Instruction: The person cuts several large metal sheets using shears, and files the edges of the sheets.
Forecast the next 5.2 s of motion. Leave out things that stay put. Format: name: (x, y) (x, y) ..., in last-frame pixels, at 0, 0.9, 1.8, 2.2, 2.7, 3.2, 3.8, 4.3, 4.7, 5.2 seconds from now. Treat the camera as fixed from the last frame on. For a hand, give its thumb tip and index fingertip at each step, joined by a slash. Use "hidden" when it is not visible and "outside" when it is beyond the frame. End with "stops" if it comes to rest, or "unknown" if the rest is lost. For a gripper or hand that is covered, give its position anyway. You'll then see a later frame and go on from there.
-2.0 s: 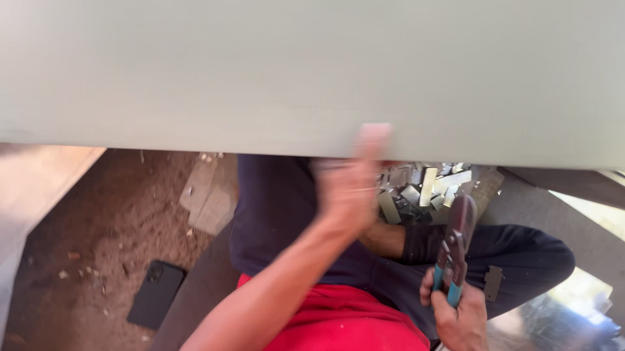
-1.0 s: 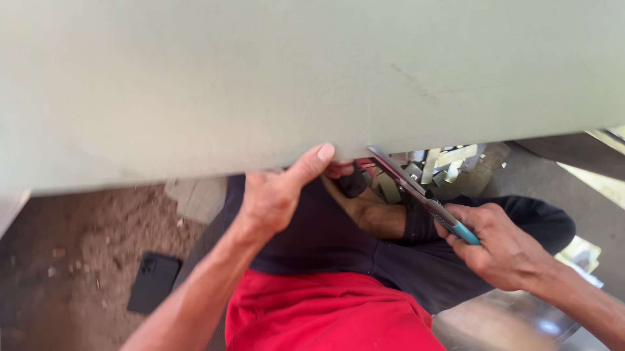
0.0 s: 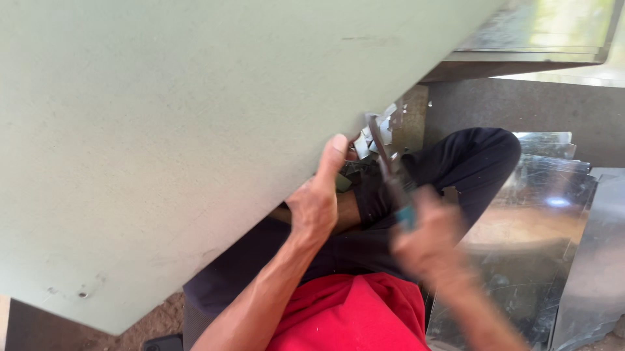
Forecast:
large pale green metal sheet: (195, 107) (213, 57) (278, 61) (259, 34) (316, 14) (281, 23) (317, 25) (385, 59) (377, 57) (379, 61)
teal-handled metal shears: (393, 178) (391, 269) stops
small dark flat metal filing tool: (451, 195) (457, 187) (427, 165) (453, 178) (484, 193) (465, 237) (446, 280) (454, 236) (469, 243) (425, 237)
left hand: (346, 127)/(349, 127) (108, 236)/(99, 233) (340, 193)/(339, 213) (337, 196)/(342, 195) (383, 205)/(380, 208) (354, 192)/(349, 178) (337, 162)/(339, 165) (413, 181)/(405, 174) (413, 180)/(404, 177) (408, 184)/(401, 189)
right hand: (396, 209)/(400, 210) (435, 187)/(446, 176) (424, 187)/(420, 183) (405, 224)/(398, 217) (484, 196)/(491, 184) (449, 199)/(438, 196) (446, 264)/(457, 252) (486, 234)/(494, 231) (483, 243)/(490, 242) (436, 289)/(459, 269)

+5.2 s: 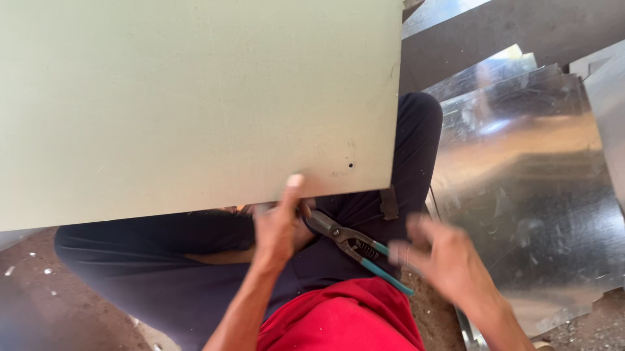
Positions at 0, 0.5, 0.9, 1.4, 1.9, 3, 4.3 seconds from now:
large pale green metal sheet: (195, 98) (201, 108) (216, 112) (214, 116) (102, 193) outside (6, 203)
teal-handled metal shears: (358, 246) (408, 280) (364, 220) (361, 213) (364, 252) (228, 282) (315, 253)
left hand: (298, 177)/(301, 184) (319, 161)/(322, 159) (327, 169)/(334, 166) (327, 168)/(333, 166) (109, 287)/(124, 281) outside (95, 311)/(90, 299)
right hand: (391, 249)/(408, 216) (389, 287)/(384, 268) (369, 284)/(346, 256) (355, 267)/(345, 261) (390, 281)/(367, 276) (247, 332)/(238, 323) (332, 288)/(327, 284)

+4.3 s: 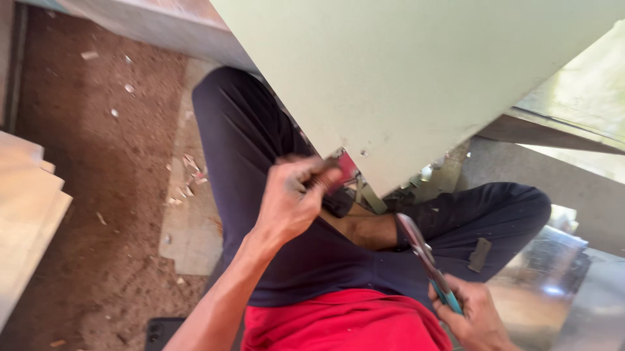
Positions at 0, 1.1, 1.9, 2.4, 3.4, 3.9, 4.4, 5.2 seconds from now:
large pale green metal sheet: (410, 59) (247, 71) (348, 76) (455, 117) (420, 106) (334, 66) (291, 66) (284, 70)
teal-handled metal shears: (430, 265) (348, 181) (425, 232) (457, 273) (454, 250) (392, 229) (397, 185) (393, 171)
left hand: (340, 172)/(330, 159) (199, 183)/(211, 163) (345, 178)/(341, 164) (495, 217)/(493, 217) (465, 215)/(461, 211) (305, 181)/(277, 165) (276, 167)/(276, 157) (278, 145)/(288, 140)
right hand: (438, 302)/(434, 295) (385, 224)/(367, 207) (447, 284)/(416, 267) (433, 316)/(423, 272) (423, 279)/(415, 272) (406, 273)/(401, 268) (419, 237)/(396, 211) (410, 206)/(410, 201)

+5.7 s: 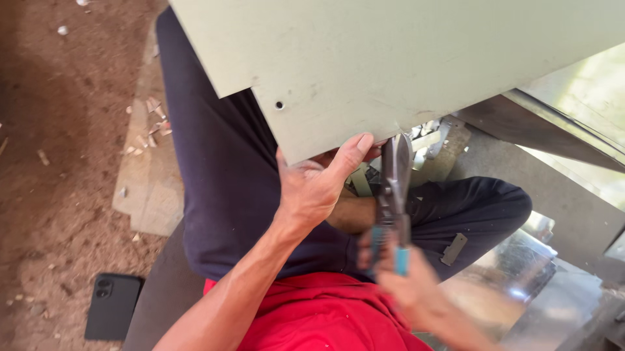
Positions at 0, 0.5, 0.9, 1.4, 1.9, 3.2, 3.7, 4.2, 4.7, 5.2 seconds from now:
large pale green metal sheet: (381, 54) (378, 59) (387, 62) (381, 62) (397, 63) (407, 75) (423, 79) (463, 29) (471, 20) (494, 10)
teal-handled metal shears: (393, 207) (414, 185) (426, 184) (432, 180) (381, 202) (369, 198) (374, 197) (393, 283) (384, 274) (388, 288)
left hand: (366, 140)/(367, 130) (364, 141)/(362, 133) (352, 137)/(356, 130) (353, 138)/(358, 129) (364, 143)/(364, 137) (325, 140)/(328, 129) (330, 144)/(331, 134) (442, 133)/(424, 151) (423, 141)/(405, 166) (452, 152)/(443, 144)
right hand: (383, 265)/(364, 231) (398, 224)/(394, 216) (449, 235)/(433, 211) (455, 222)/(452, 213) (368, 275)/(355, 241) (376, 252)/(358, 234) (381, 249)/(371, 237) (401, 316)/(395, 304) (392, 304)/(391, 298) (405, 309)/(405, 302)

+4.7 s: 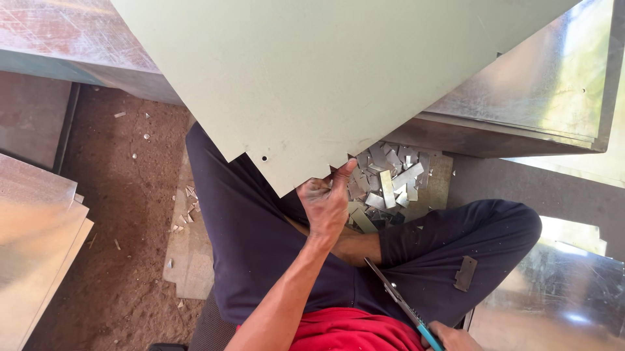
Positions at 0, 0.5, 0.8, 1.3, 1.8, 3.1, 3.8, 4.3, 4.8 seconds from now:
large pale green metal sheet: (317, 68) (318, 58) (304, 36) outside (291, 6) outside outside stops
teal-handled metal shears: (402, 304) (401, 317) (385, 255) stops
large shiny silver metal sheet: (586, 169) (586, 169) (586, 169) (586, 169) (586, 169) (586, 169) outside outside outside
left hand: (349, 161)/(343, 185) (375, 163)/(375, 158) (361, 147)/(364, 145) (113, 119)/(122, 120) (133, 82)/(135, 99) unknown
right hand: (426, 340)/(424, 334) (435, 341)/(436, 334) (497, 235)/(500, 217) (535, 41)/outside (450, 124)/(477, 77) (500, 79)/(542, 53) (528, 174)/(515, 173) (534, 169)/(523, 173) outside

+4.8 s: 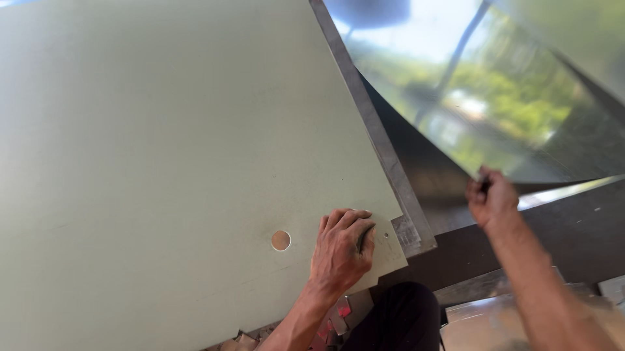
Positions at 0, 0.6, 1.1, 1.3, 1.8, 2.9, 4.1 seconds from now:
large shiny silver metal sheet: (488, 93) (601, 108) (545, 194) (542, 223) (461, 203) (212, 315) (220, 298)
left hand: (372, 232)/(372, 225) (365, 177)/(373, 176) (368, 116)/(363, 128) (391, 162)/(373, 176) (325, 186)/(315, 207) outside outside/(383, 332)
right hand: (483, 166)/(482, 170) outside outside outside/(611, 335) outside outside outside

